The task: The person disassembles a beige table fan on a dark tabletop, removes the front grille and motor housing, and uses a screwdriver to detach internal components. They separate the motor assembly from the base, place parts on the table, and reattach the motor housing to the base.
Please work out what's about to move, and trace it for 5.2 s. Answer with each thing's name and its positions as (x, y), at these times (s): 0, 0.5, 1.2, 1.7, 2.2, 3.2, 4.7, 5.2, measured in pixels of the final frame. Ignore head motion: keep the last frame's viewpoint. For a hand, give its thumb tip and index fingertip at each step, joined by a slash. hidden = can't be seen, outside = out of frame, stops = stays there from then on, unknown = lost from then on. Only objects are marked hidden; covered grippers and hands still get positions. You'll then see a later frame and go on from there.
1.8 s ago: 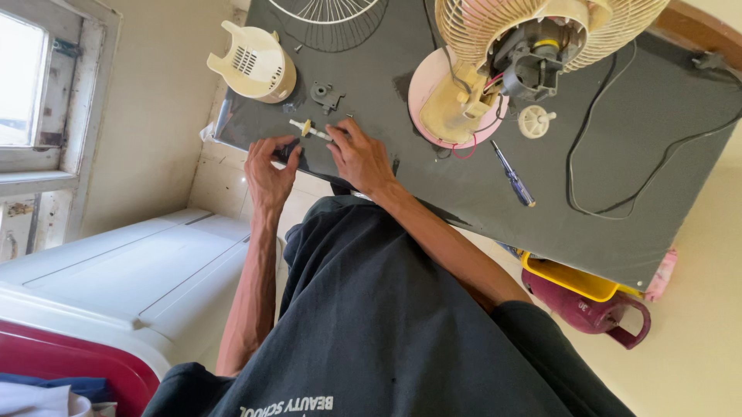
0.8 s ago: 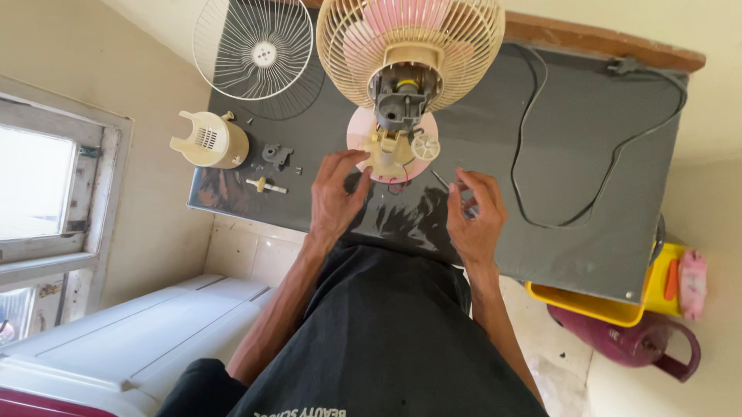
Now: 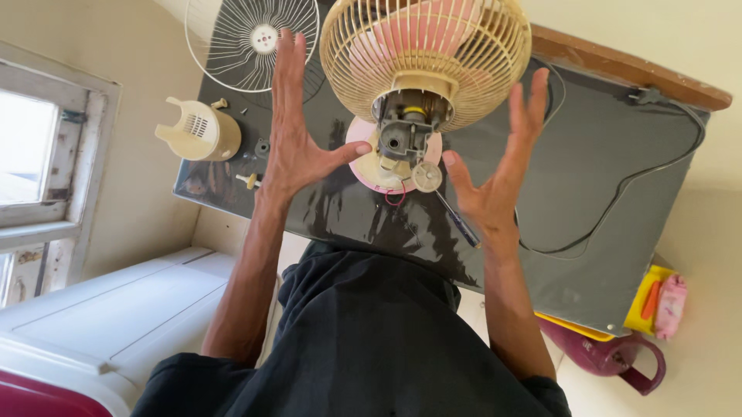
beige fan head with pink blades and motor: (422, 70) (422, 70) (424, 70) (422, 87) (429, 76) (417, 65) (450, 47) (436, 56)
left hand: (374, 152)/(298, 50) (363, 152)/(323, 11) (371, 150)/(329, 8) (372, 151)/(333, 3) (375, 147)/(339, 2) (380, 95)/(349, 18) (397, 78)/outside (385, 87)/outside
right hand: (445, 153)/(517, 94) (436, 153)/(530, 74) (436, 142)/(524, 78) (427, 147)/(523, 88) (425, 152)/(524, 97) (443, 104)/(519, 44) (476, 78)/(541, 10) (455, 92)/(543, 24)

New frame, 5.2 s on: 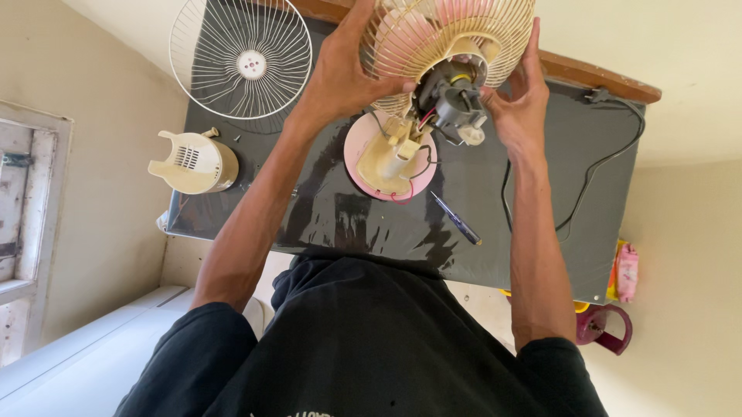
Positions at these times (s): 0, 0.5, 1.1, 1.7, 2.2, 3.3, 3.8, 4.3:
beige fan head with pink blades and motor: (449, 56) (439, 74) (451, 95) (454, 94) (459, 98) (455, 87) stops
left hand: (411, 85)/outside (395, 120)/(364, 16) (405, 136)/(370, 38) (423, 149)/(362, 52) (424, 153)/(363, 49) (411, 124)/(353, 80) (406, 144)/(389, 122) (404, 133)/(398, 122)
right hand: (465, 87)/(538, 23) (450, 122)/(541, 57) (460, 141)/(556, 84) (472, 147)/(552, 100) (474, 150)/(556, 102) (480, 133)/(491, 114) (476, 145)/(473, 120) (497, 133)/(482, 125)

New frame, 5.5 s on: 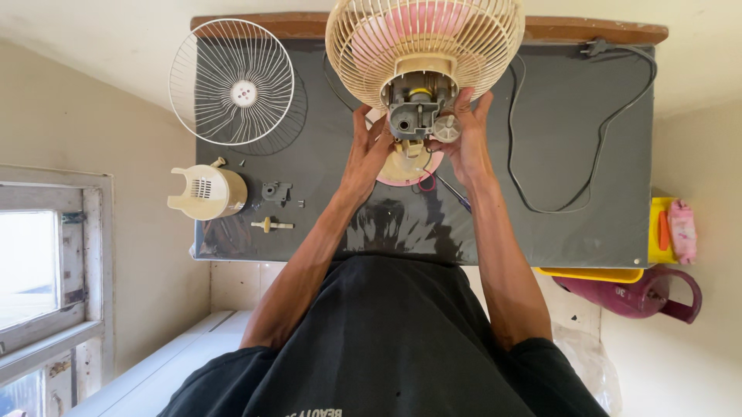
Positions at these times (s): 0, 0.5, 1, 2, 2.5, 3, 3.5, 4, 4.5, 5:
beige fan head with pink blades and motor: (423, 56) (425, 55) (417, 57) (417, 58) (413, 54) (413, 41) (410, 54) (411, 54) (416, 48) (415, 43)
pink fan base with beige stand: (406, 160) (406, 160) (406, 160) (404, 159) (404, 154) (397, 148) (395, 153) (398, 153) (401, 150) (393, 142)
left hand: (390, 121)/(378, 104) (384, 124)/(377, 103) (407, 163)/(370, 106) (407, 149)/(371, 109) (403, 142)/(368, 102) (398, 140)/(364, 97) (399, 147)/(360, 101) (399, 146)/(363, 108) (399, 140)/(364, 98) (411, 147)/(387, 119)
right hand: (470, 86)/(467, 86) (465, 94)/(483, 66) (448, 97)/(479, 52) (444, 96)/(476, 54) (442, 85)/(476, 43) (445, 73)/(477, 43) (437, 88)/(471, 52) (443, 86)/(510, 34) (446, 89)/(508, 48) (447, 80)/(505, 42)

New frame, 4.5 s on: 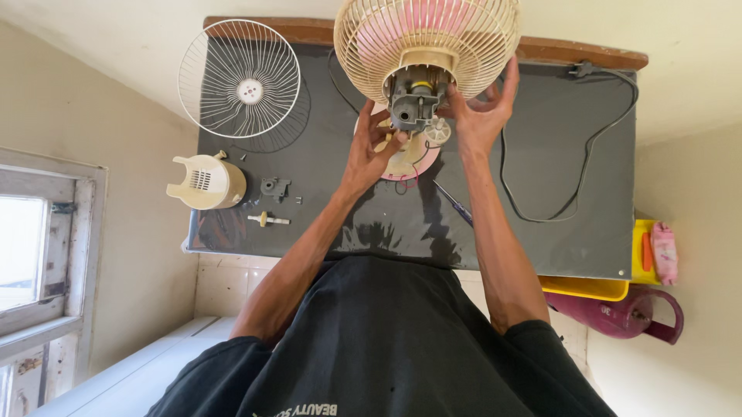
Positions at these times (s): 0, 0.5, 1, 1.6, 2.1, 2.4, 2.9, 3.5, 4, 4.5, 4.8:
beige fan head with pink blades and motor: (425, 51) (424, 46) (428, 41) (431, 37) (446, 35) (449, 32) (453, 37) (426, 53) (424, 55) (436, 49) (437, 48)
pink fan base with beige stand: (403, 153) (395, 144) (395, 144) (396, 142) (395, 140) (392, 141) (390, 146) stops
left hand: (405, 137)/(374, 96) (416, 144)/(394, 117) (417, 147)/(398, 117) (416, 148)/(396, 120) (408, 154)/(396, 117) (410, 159)/(397, 121) (410, 165)/(397, 130) (408, 167)/(397, 129) (408, 166)/(396, 129) (409, 170)/(396, 131) (402, 137)/(402, 120)
right hand: (451, 90)/(511, 55) (453, 83)/(508, 50) (459, 69)/(507, 37) (463, 65)/(522, 26) (473, 69)/(526, 43) (474, 68)/(518, 47) (473, 72)/(516, 56) (451, 75)/(491, 60) (447, 74)/(492, 61) (458, 74)/(504, 55) (458, 78)/(504, 57)

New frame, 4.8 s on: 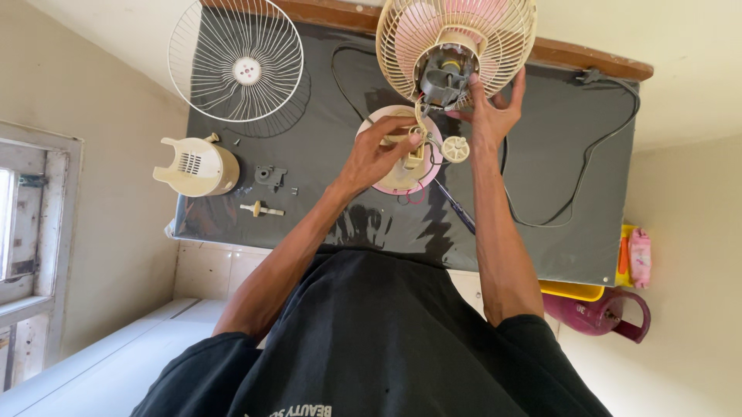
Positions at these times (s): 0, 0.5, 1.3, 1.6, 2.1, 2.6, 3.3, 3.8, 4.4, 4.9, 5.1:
beige fan head with pink blades and motor: (454, 46) (462, 45) (459, 48) (447, 50) (437, 56) (430, 61) (437, 49) (440, 34) (438, 34) (442, 41) (442, 39)
pink fan base with beige stand: (400, 152) (403, 156) (403, 156) (403, 156) (403, 156) (403, 156) (406, 152) (409, 146) (411, 145) (415, 151) (416, 151)
left hand: (415, 139)/(415, 121) (424, 134)/(420, 124) (416, 132)/(412, 100) (415, 127)/(408, 95) (412, 123)/(412, 101) (387, 119)/(370, 102) (407, 197)/(401, 135) (408, 190)/(402, 130) (411, 191)/(407, 128) (409, 200)/(402, 129) (411, 201)/(399, 129)
right hand: (474, 80)/(521, 62) (481, 78)/(532, 59) (481, 80)/(531, 60) (467, 79)/(512, 62) (459, 85)/(503, 73) (455, 84)/(497, 69) (456, 81)/(504, 61) (457, 79)/(504, 57) (458, 74)/(502, 54) (467, 81)/(492, 66) (474, 82)/(502, 61)

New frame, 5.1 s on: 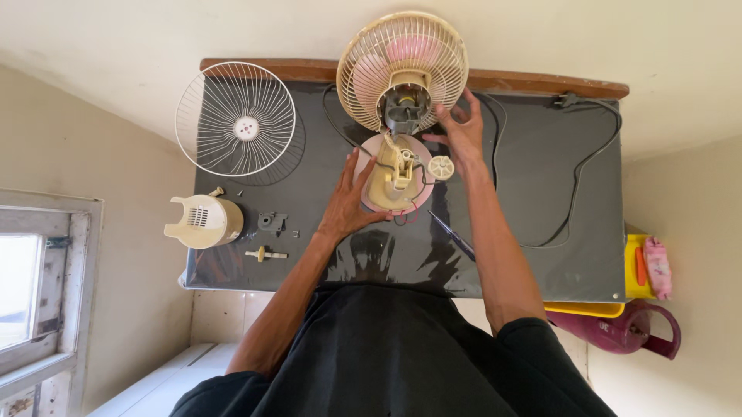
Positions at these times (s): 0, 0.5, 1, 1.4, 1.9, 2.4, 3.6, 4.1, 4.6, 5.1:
blue-handled screwdriver: (454, 236) (454, 236) (445, 228) (452, 235) (447, 234) (442, 231) (464, 147) (457, 146) (464, 165) (472, 169)
cream plastic crank wheel: (441, 168) (441, 168) (441, 168) (441, 168) (441, 168) (441, 168) (427, 158) (426, 158) (406, 166) (380, 138)
left hand: (392, 221)/(372, 157) (385, 217)/(364, 168) (375, 237)/(372, 209) (377, 236)/(375, 216) (366, 216)/(363, 197) (362, 211)/(357, 192) (390, 177)/(385, 148) (396, 181)/(392, 155) (415, 176)/(408, 156) (380, 150)/(375, 128)
right hand: (437, 108)/(462, 87) (445, 140)/(467, 116) (438, 238)/(445, 219) (450, 247)/(455, 231) (456, 225)/(464, 208) (445, 246)/(453, 229) (435, 157)/(441, 140) (440, 158)/(440, 147) (464, 163)/(448, 154) (481, 182)/(460, 156)

